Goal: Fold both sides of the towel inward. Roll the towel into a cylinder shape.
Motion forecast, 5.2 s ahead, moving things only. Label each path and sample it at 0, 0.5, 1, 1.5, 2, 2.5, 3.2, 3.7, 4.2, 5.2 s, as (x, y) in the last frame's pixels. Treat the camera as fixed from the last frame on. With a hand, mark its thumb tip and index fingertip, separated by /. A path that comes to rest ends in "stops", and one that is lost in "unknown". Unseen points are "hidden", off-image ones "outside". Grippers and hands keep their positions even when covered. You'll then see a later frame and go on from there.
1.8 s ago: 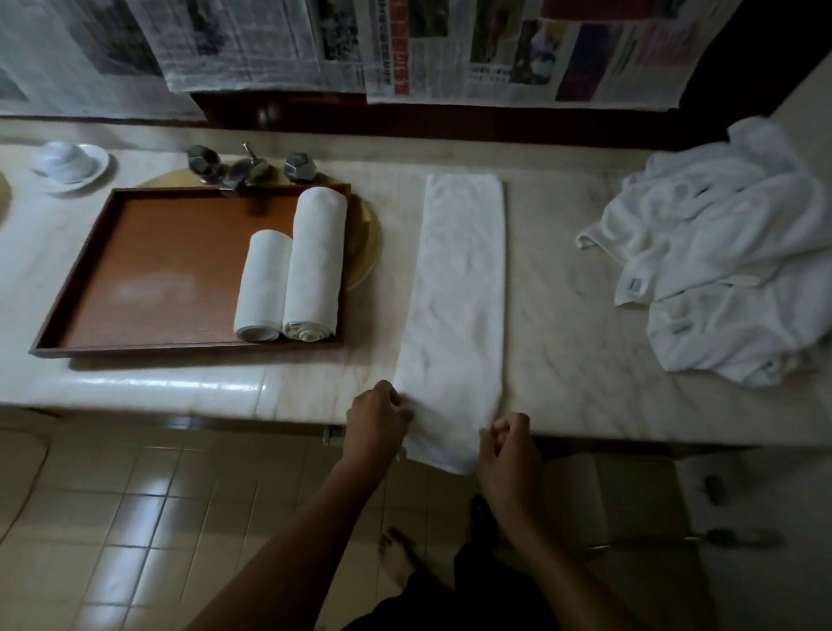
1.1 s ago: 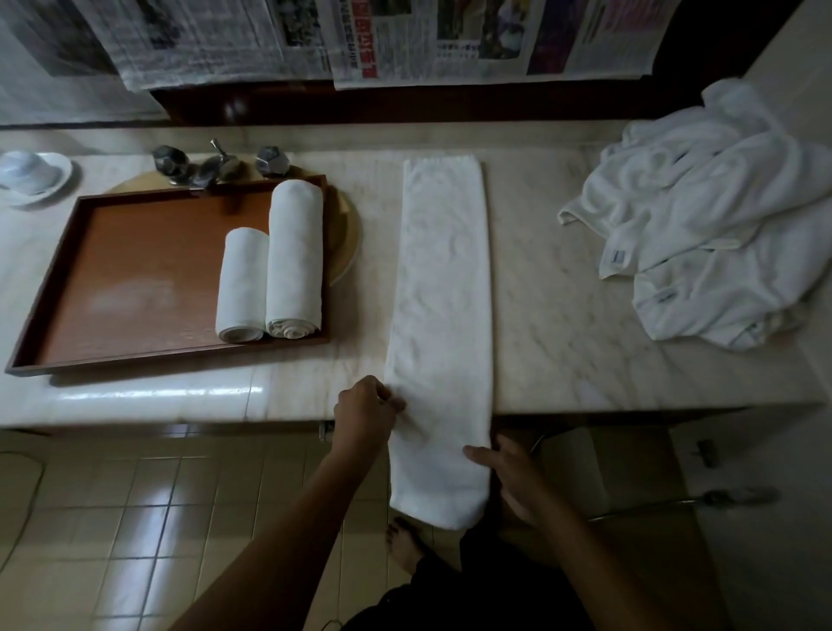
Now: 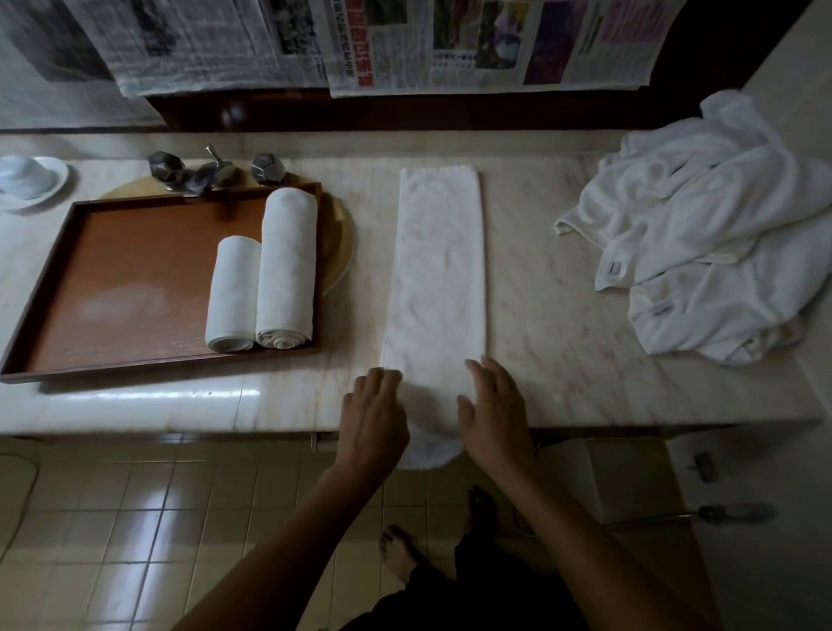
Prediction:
white hand towel: (435, 319) (442, 306) (446, 271) (448, 266) (448, 274) (446, 286) (450, 298) (451, 295) (450, 294) (448, 285)
left hand: (395, 404)/(399, 380) (429, 351)/(428, 316) (437, 269)/(431, 244) (411, 314)/(400, 288) (405, 351)/(396, 322) (401, 443)/(428, 411) (404, 418)/(409, 412) (411, 423)/(421, 419) (410, 445)/(428, 429) (410, 390)/(409, 382)
right hand: (463, 401)/(472, 364) (458, 336)/(468, 306) (462, 258)/(467, 239) (480, 321)/(488, 294) (484, 360)/(493, 329) (486, 439)/(471, 391) (492, 414)/(491, 409) (486, 427)/(473, 420) (498, 436)/(470, 422) (484, 391)/(481, 384)

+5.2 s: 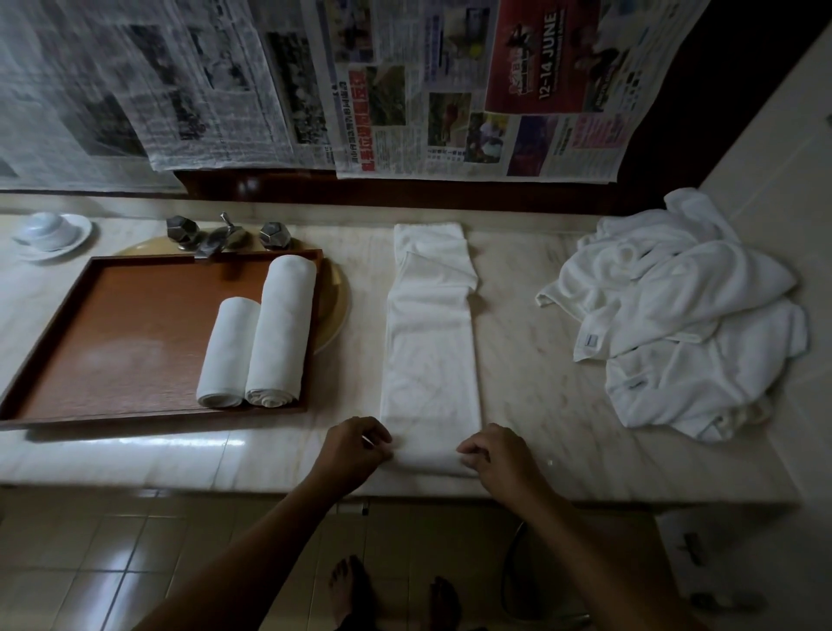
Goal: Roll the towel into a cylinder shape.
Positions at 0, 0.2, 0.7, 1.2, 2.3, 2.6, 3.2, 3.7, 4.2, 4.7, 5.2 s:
left hand: (390, 455)/(389, 446) (390, 452)/(393, 453) (378, 485)/(393, 461) (386, 467)/(389, 458) (394, 478)/(406, 457) (396, 458)/(402, 452) (387, 513)/(417, 440) (393, 499)/(411, 465) (396, 457)/(395, 451) (398, 519)/(427, 450) (387, 489)/(413, 425)
right hand: (463, 458)/(460, 451) (461, 456)/(456, 452) (473, 474)/(450, 451) (473, 461)/(466, 453) (467, 474)/(443, 453) (468, 479)/(453, 455) (459, 484)/(444, 449) (474, 509)/(447, 465) (472, 480)/(455, 456) (465, 506)/(444, 452) (473, 492)/(447, 437)

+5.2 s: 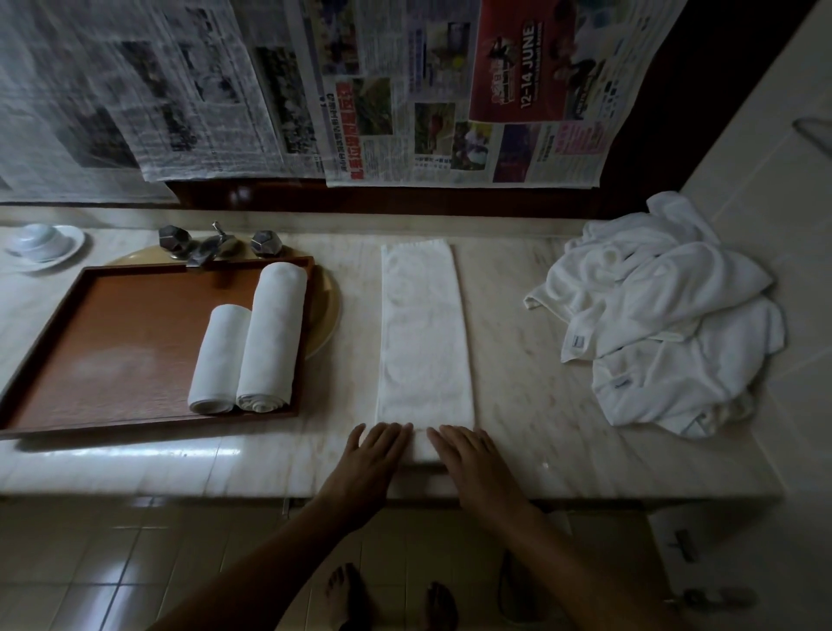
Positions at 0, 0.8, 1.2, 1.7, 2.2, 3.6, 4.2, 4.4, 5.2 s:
white hand towel: (425, 362) (423, 380) (423, 376) (423, 370) (423, 398) (424, 388) (420, 387) stops
left hand: (378, 492)/(404, 428) (386, 459)/(391, 447) (401, 485)/(402, 443) (378, 500)/(401, 434) (386, 490)/(391, 460) (411, 491)/(401, 433) (415, 468)/(411, 440) stops
right hand: (464, 493)/(438, 439) (458, 461)/(451, 454) (453, 488)/(437, 447) (453, 475)/(438, 430) (444, 482)/(441, 459) (433, 449)/(421, 422) (380, 335)/(381, 311) (378, 321)/(381, 299) (432, 450)/(435, 416)

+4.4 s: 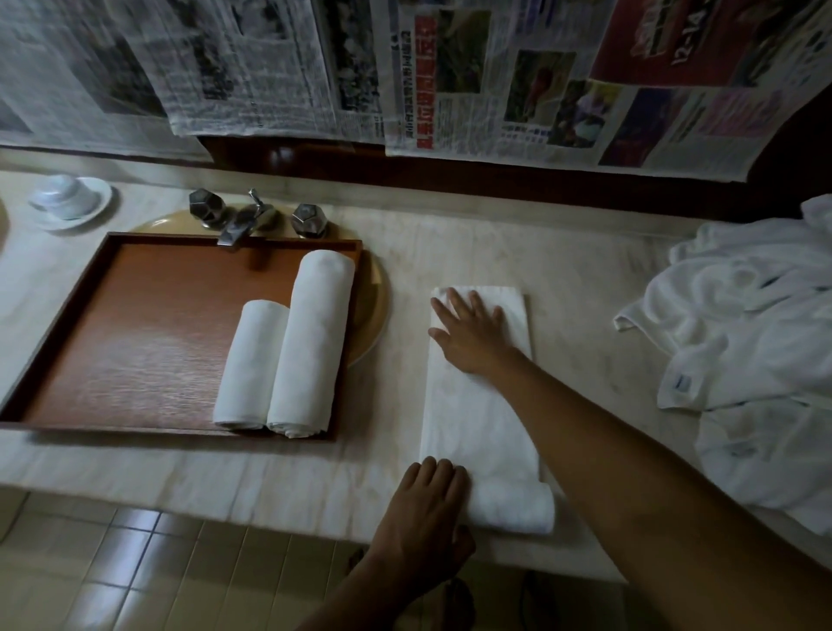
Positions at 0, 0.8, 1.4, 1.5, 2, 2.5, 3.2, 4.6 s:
white hand towel: (478, 419) (482, 420) (483, 464) (484, 473) (484, 465) (484, 456) (482, 485) (482, 457)
left hand: (472, 532)/(467, 488) (469, 534)/(466, 481) (437, 564)/(441, 507) (440, 575)/(441, 518) (441, 515)/(436, 498) (448, 561)/(462, 492) (453, 560)/(459, 489) (457, 514)/(461, 446)
right hand: (433, 329)/(437, 300) (494, 513)/(497, 465) (505, 587)/(504, 521) (503, 595)/(505, 530) (520, 526)/(516, 507) (503, 573)/(488, 509) (490, 568)/(490, 499) (499, 517)/(484, 452)

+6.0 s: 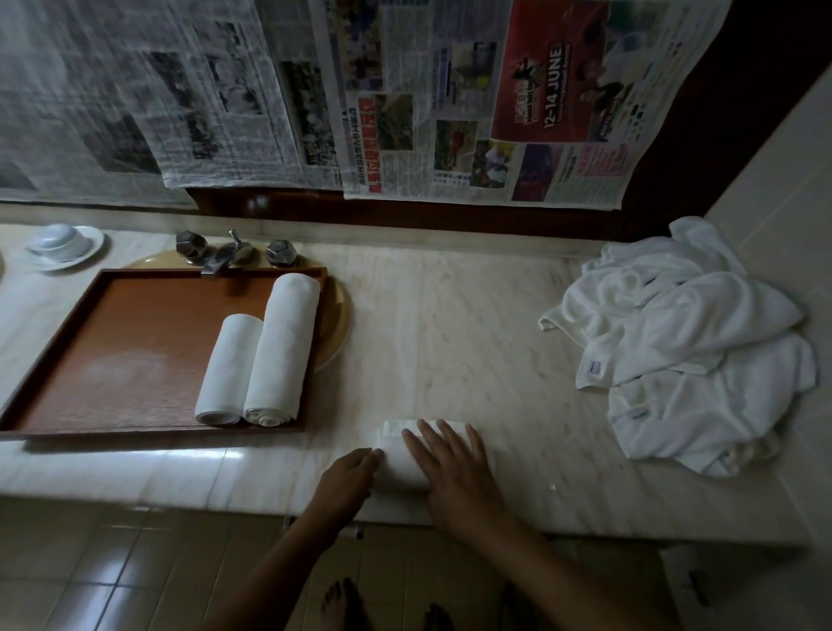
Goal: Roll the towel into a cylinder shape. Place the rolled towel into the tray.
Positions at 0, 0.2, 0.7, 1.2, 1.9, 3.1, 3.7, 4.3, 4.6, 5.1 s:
white hand towel: (419, 458) (416, 448) (414, 480) (394, 471) (209, 388) (190, 373) (186, 372) stops
left hand: (377, 451)/(384, 459) (377, 444)/(384, 461) (399, 447)/(395, 455) (355, 449)/(353, 443) (151, 365)/(163, 365) (178, 365)/(170, 335) (165, 370)/(175, 351) (168, 377)/(177, 357) (258, 387)/(266, 373) (474, 396)/(488, 396)
right hand: (437, 505)/(412, 436) (435, 479)/(406, 407) (414, 512)/(410, 449) (423, 430)/(423, 437) (247, 334)/(245, 343) (228, 321)/(243, 307) (252, 381)/(293, 350) (306, 406)/(318, 391) (386, 417)/(387, 406) (601, 439)/(598, 428)

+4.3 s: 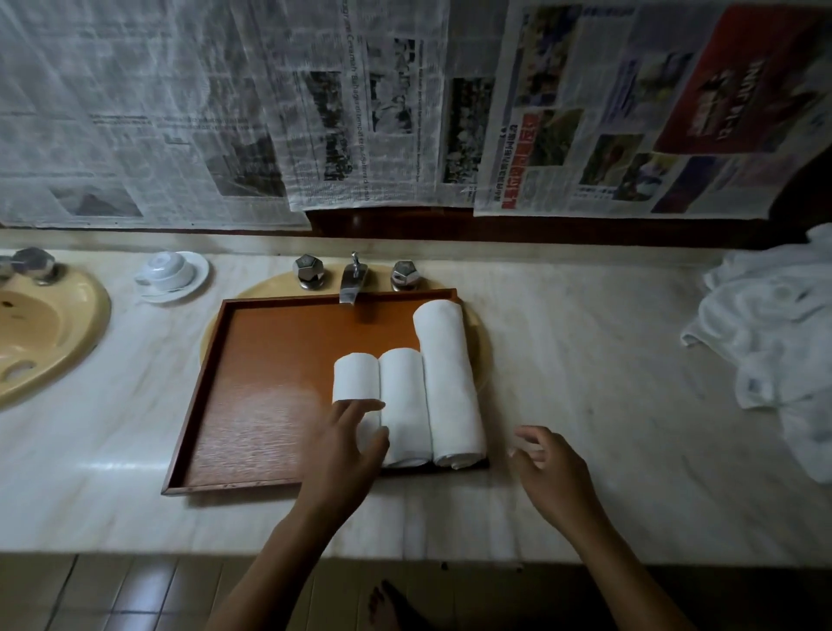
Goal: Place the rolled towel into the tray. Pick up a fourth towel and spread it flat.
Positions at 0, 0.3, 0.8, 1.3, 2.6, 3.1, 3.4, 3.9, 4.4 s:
left hand: (384, 428)/(385, 404) (486, 436)/(492, 421) (726, 441)/(749, 441) (791, 370)/(812, 368) outside unknown
right hand: (513, 449)/(514, 431) (609, 461)/(603, 447) outside outside outside outside unknown

